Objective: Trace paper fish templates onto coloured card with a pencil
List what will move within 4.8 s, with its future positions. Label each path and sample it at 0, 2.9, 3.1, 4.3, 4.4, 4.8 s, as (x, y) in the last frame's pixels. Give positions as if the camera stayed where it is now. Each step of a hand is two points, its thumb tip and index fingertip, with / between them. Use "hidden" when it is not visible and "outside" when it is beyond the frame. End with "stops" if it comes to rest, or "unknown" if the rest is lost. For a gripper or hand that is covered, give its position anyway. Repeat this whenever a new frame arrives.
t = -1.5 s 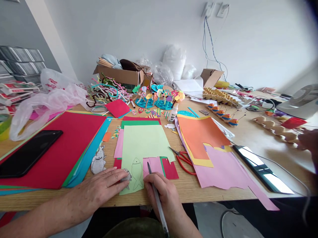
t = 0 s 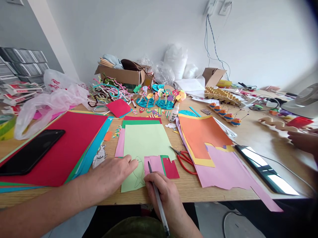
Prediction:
grey pen with black tip: (158, 198) (158, 198) (158, 197) (153, 186) (148, 192) (149, 197)
small grey paper fish template: hidden (130, 179) (130, 176) (132, 170) (128, 173) (125, 177)
left hand: (116, 171)/(127, 174) (127, 181)/(129, 186) (127, 180)/(132, 185) (134, 167)/(130, 164) (134, 167)/(129, 166) (128, 170)/(132, 167)
right hand: (151, 181)/(143, 184) (150, 181)/(143, 184) (150, 181)/(143, 184) (142, 172)/(140, 173) (139, 179)/(135, 179) (142, 185)/(136, 185)

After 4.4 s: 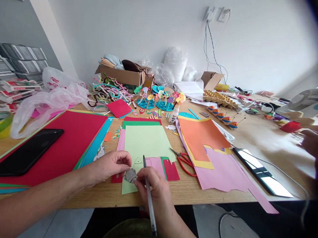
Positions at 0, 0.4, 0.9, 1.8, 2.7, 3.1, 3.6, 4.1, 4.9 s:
grey pen with black tip: (149, 194) (150, 200) (154, 199) (152, 199) (154, 202) (160, 200) (158, 197) (160, 190) (146, 192)
left hand: (135, 169)/(130, 168) (129, 172)/(132, 169) (128, 172)/(133, 172) (126, 167)/(131, 169) (110, 194)/(129, 194) (109, 196)/(127, 194) (112, 191)/(128, 189) (113, 187)/(128, 180) (116, 190)/(129, 184)
right hand: (141, 181)/(137, 181) (143, 187)/(137, 187) (146, 190)/(141, 184) (145, 190)/(140, 186) (146, 190)/(141, 187) (152, 187)/(148, 191) (148, 181)/(148, 189) (149, 173)/(146, 182) (137, 178)/(134, 185)

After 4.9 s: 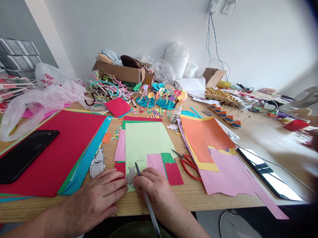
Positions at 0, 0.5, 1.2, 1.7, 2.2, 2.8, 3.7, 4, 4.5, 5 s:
grey pen with black tip: (148, 200) (148, 198) (161, 193) (164, 194) (171, 188) (167, 191) (169, 197) (169, 195) (166, 191) (163, 185)
small grey paper fish template: (131, 177) (131, 178) (134, 178) (135, 179) (135, 179) (135, 179) (134, 181) stops
left hand: (116, 198)/(130, 190) (115, 196)/(131, 190) (119, 193)/(135, 186) (122, 190)/(136, 186) (124, 185)/(137, 188) (118, 183)/(136, 186) (121, 167)/(130, 179) (122, 169)/(132, 183) (126, 177)/(136, 182) (122, 174)/(137, 179)
right hand: (138, 183)/(135, 191) (138, 183)/(134, 188) (152, 175)/(146, 180) (153, 177)/(149, 181) (154, 176)/(151, 175) (152, 178)/(149, 178) (153, 181)/(149, 181) (153, 183)/(150, 182) (152, 182)/(149, 182) (149, 178)/(146, 179)

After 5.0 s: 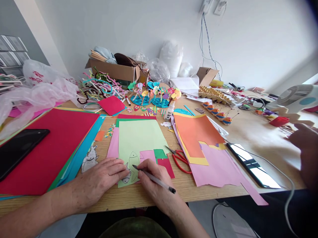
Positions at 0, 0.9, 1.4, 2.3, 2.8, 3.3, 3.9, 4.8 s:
grey pen with black tip: (154, 178) (148, 167) (147, 164) (146, 163) (156, 159) (148, 159) (145, 160) (165, 149)
left hand: (114, 170)/(130, 174) (112, 178)/(128, 175) (113, 178)/(128, 174) (112, 179)/(130, 173) (112, 179)/(129, 174) (111, 177)/(129, 174) (113, 178)/(130, 173) (114, 177)/(131, 173)
right hand: (141, 173)/(138, 174) (137, 168)/(133, 167) (136, 166)/(132, 165) (135, 166)/(133, 166) (143, 158)/(141, 159) (134, 162)/(134, 161) (133, 164)/(132, 164) (148, 147)/(148, 149)

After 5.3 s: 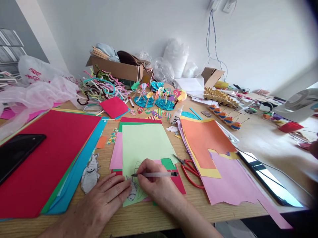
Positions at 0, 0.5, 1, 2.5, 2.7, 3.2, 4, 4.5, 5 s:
grey pen with black tip: (155, 175) (153, 177) (152, 177) (155, 176) (156, 178) (156, 186) (156, 185) (157, 186) (158, 183)
right hand: (140, 179)/(139, 177) (139, 181)/(138, 180) (139, 181)/(137, 180) (143, 178)/(140, 179) (143, 179)/(141, 180) (142, 185)/(139, 186) (142, 185)/(140, 185) stops

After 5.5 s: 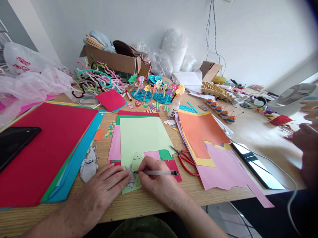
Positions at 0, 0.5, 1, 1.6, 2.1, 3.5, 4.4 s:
grey pen with black tip: (156, 173) (158, 180) (159, 181) (159, 181) (159, 180) (161, 196) (160, 201)
left hand: (113, 184)/(132, 178) (116, 185)/(135, 177) (116, 185)/(134, 178) (116, 185)/(134, 179) (114, 184)/(134, 178) (116, 184)/(134, 181) (120, 191)/(134, 181)
right hand: (143, 175)/(141, 175) (145, 179)/(142, 179) (145, 178)/(142, 179) (145, 180)/(142, 180) (145, 180)/(143, 180) (145, 189)/(142, 192) (144, 195)/(141, 197)

